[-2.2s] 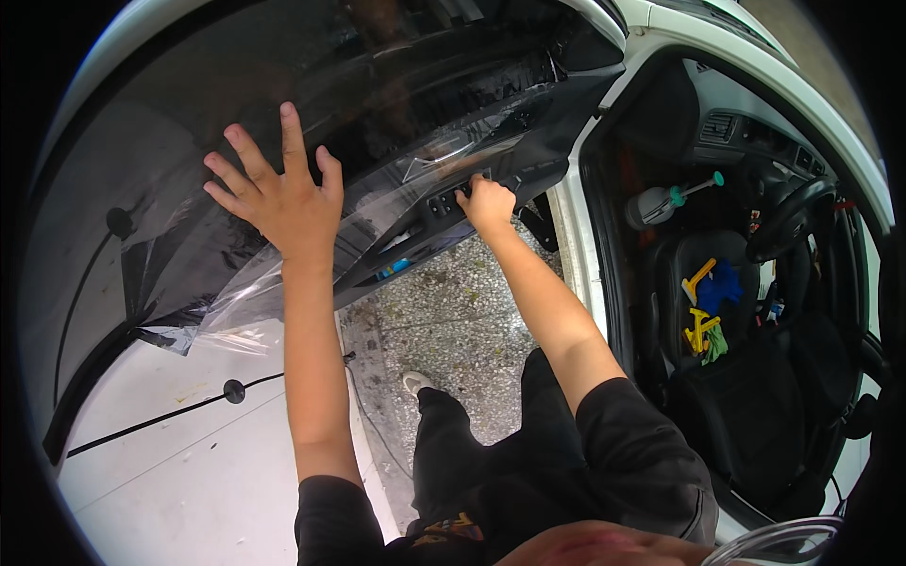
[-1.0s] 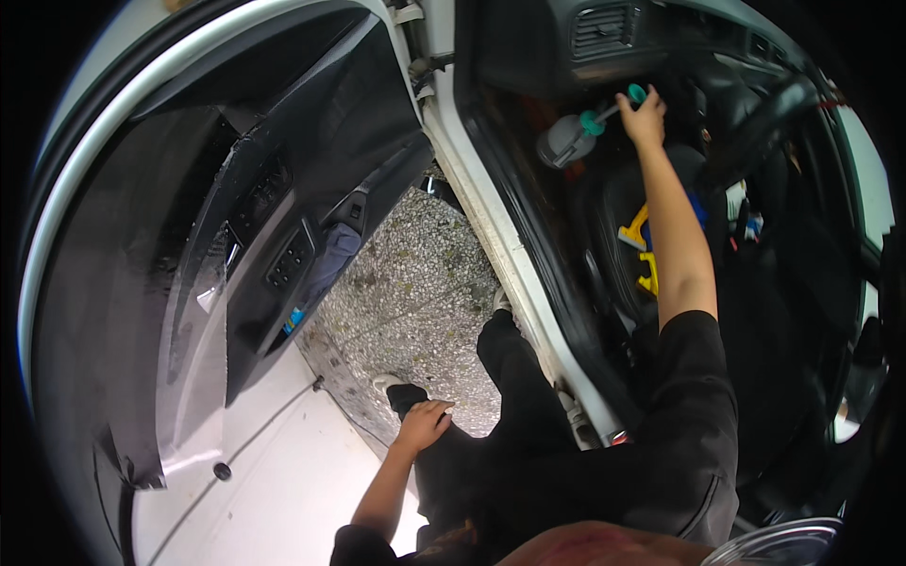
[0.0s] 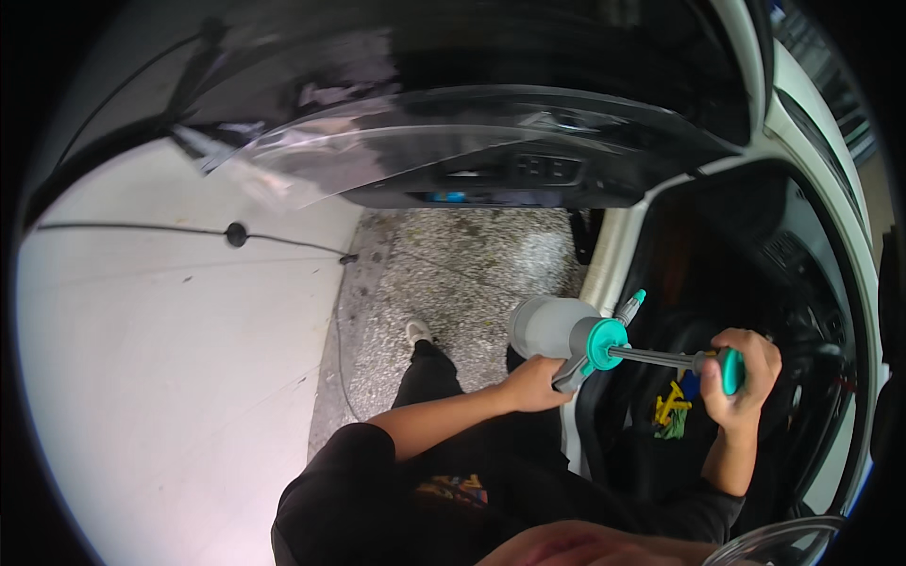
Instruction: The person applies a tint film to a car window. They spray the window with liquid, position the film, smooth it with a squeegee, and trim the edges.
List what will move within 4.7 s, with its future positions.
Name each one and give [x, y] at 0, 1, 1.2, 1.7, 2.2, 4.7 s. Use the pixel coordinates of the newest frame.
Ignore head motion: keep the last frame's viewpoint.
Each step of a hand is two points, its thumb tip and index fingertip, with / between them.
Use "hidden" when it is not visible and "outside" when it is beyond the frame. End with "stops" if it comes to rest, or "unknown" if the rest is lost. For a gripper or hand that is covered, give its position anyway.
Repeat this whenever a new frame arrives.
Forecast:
pump spray bottle with teal top: [569, 334] outside outside [247, 545] [356, 374] [555, 243]
clear plastic film liner: [403, 146] [403, 146] [403, 146] [403, 146] [403, 146] [313, 172]
dark tint film sheet: [425, 50] [425, 50] [425, 50] [425, 50] [425, 50] outside
left hand: [572, 390]/[567, 376] [447, 474]/[446, 464] [458, 474]/[459, 455] [433, 479]/[432, 465] [398, 394]/[410, 407] [450, 233]/[475, 251]
right hand: [705, 353]/[718, 339] [340, 482]/[346, 472] [377, 450]/[384, 451] [361, 445]/[357, 438] [483, 140]/[475, 144] outside/[465, 35]

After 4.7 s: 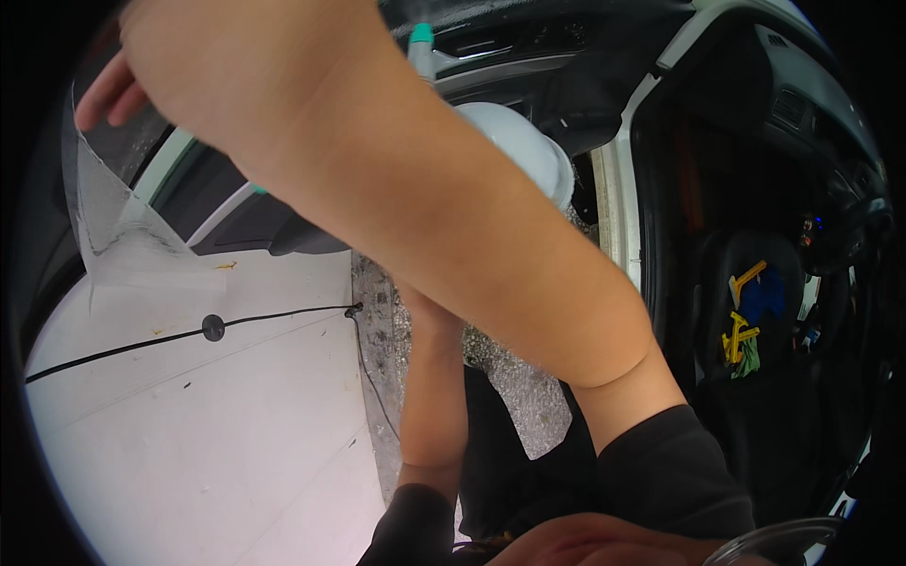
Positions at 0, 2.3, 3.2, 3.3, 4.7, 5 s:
pump spray bottle with teal top: [495, 156] [274, 278] [712, 248] [728, 229] [727, 210] [727, 210]
clear plastic film liner: [120, 219] [210, 166] [330, 133] stops
dark tint film sheet: hidden [226, 113] [266, 36] stops
left hand: [398, 223]/[444, 236] [262, 351]/[292, 343] [704, 294]/[688, 292] [729, 275]/[714, 267] unknown

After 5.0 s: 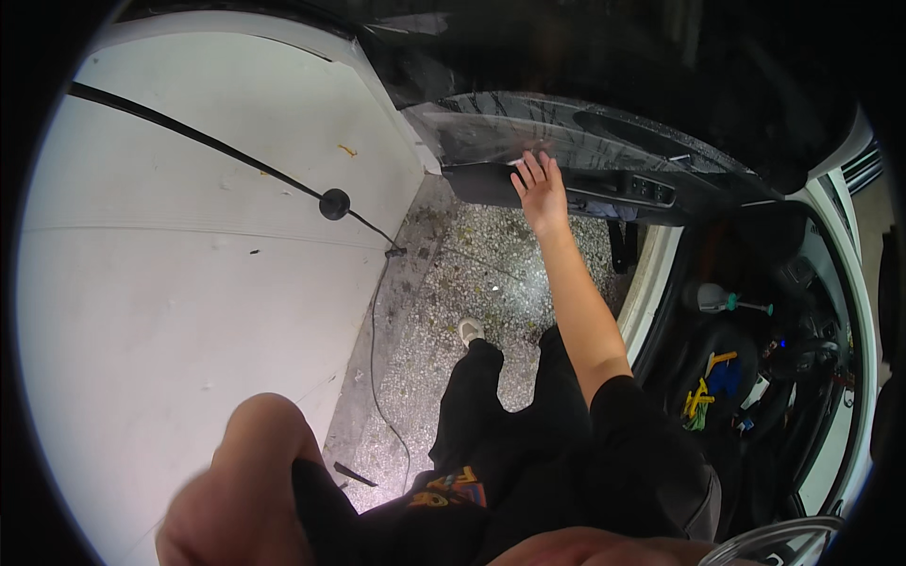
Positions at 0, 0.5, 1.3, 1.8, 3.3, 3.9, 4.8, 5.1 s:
clear plastic film liner: [555, 139] [539, 146] [546, 152] [560, 153] [588, 178] [592, 162] [573, 163] [584, 170]
left hand: outside outside outside outside [601, 64]/[637, 64] [720, 117]/[737, 125] [726, 130]/[732, 124] [723, 122]/[727, 122]
right hand: [551, 163]/[539, 156] [531, 172]/[524, 173] [490, 180]/[487, 184] [534, 192]/[531, 201] [645, 205]/[642, 195] [639, 168]/[627, 168] [627, 180]/[617, 183] [635, 201]/[627, 207]

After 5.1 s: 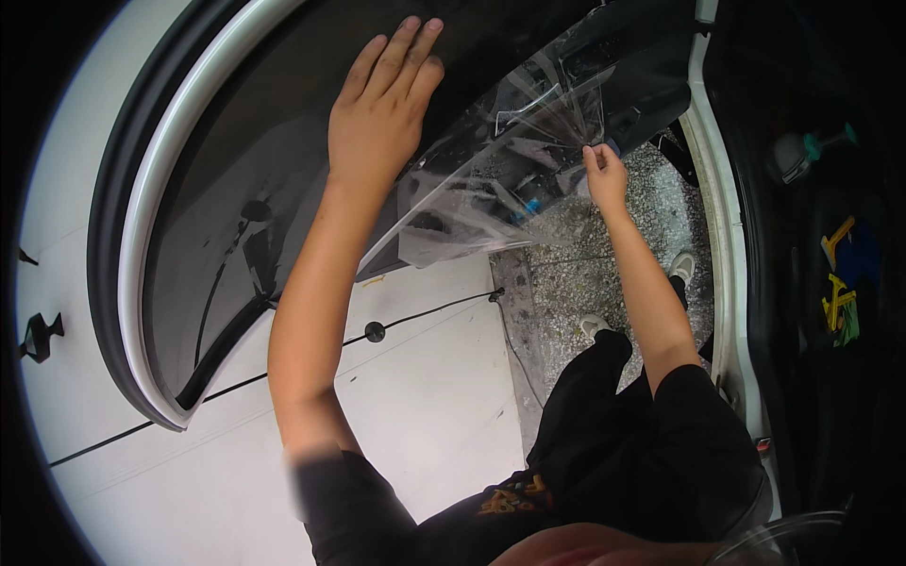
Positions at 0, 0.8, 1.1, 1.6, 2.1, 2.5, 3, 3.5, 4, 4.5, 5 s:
clear plastic film liner: [517, 167] [542, 149] [553, 146] [591, 145] hidden hidden [850, 333] stops
left hand: [417, 83]/[426, 68] [549, 6]/outside [551, 5]/outside [558, 6]/outside [650, 257]/[657, 247] [618, 319]/[613, 313] [639, 339]/[623, 349] [673, 338]/[665, 334] [642, 342]/[625, 349] [648, 336]/[641, 340] [652, 335]/[647, 339]
right hand: [584, 147]/[587, 157] [588, 84]/[594, 90] [604, 86]/[610, 91] [671, 128]/[674, 136] unknown

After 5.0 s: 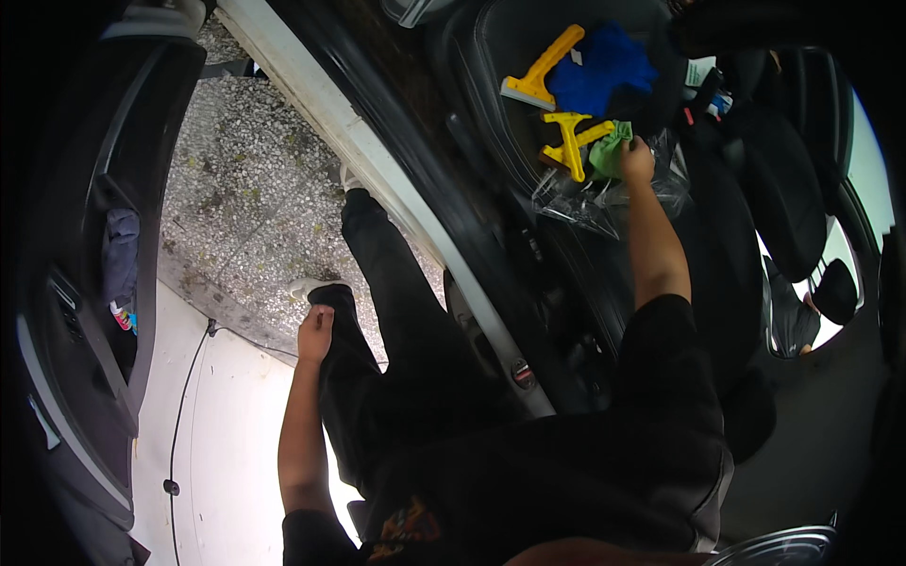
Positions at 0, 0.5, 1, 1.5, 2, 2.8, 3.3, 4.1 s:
pump spray bottle with teal top: [413, 7] [413, 7] [413, 7] [413, 7] [413, 7] [239, 179] [246, 494] [247, 404]
green cloth: [610, 150] [637, 108] [294, 347] [78, 324] [81, 308] stops
left hand: [328, 309]/[328, 311] [347, 277]/[347, 277] [367, 298]/[345, 259] [100, 324]/[83, 320] [113, 344]/[101, 344] [410, 229]/[346, 192] [293, 545]/[286, 515] [254, 468]/[262, 453]
right hand: [622, 141]/[627, 141] [676, 121]/[675, 129] [310, 352]/[319, 321] [102, 304]/[78, 307] [126, 265]/[89, 252] [310, 446]/[302, 497] outside [125, 524]/[127, 536]

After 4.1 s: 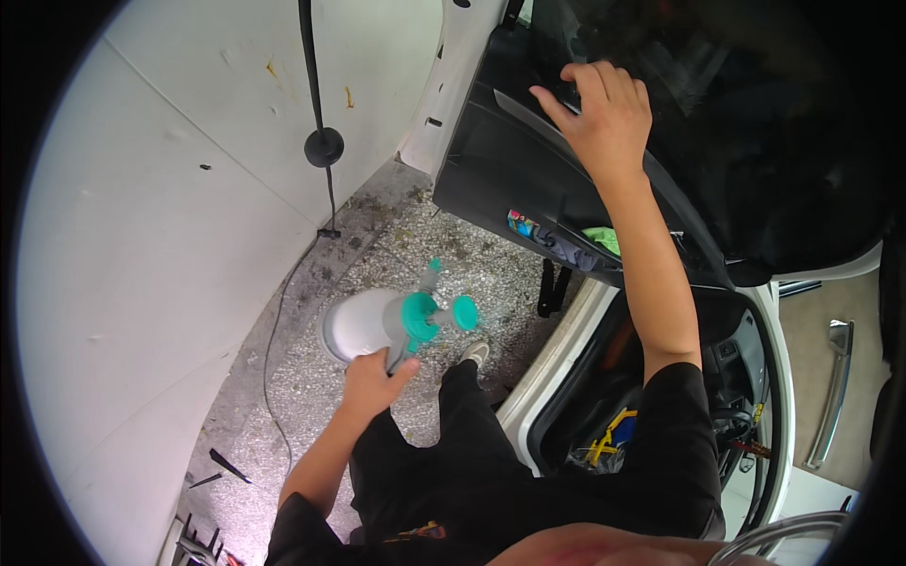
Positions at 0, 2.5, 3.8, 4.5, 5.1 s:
pump spray bottle with teal top: [388, 323] [504, 219] [597, 327] [616, 315] [621, 318]
dark tint film sheet: [736, 120] [765, 115] [626, 125] stops
left hand: [414, 360]/[392, 361] [451, 307]/[449, 297] [626, 355]/[603, 367] [649, 349]/[629, 358] [653, 351]/[634, 359]
right hand: [554, 82]/[575, 77] outside/[700, 4] [725, 285]/[730, 281] [721, 268]/[722, 255] [719, 268]/[721, 255]

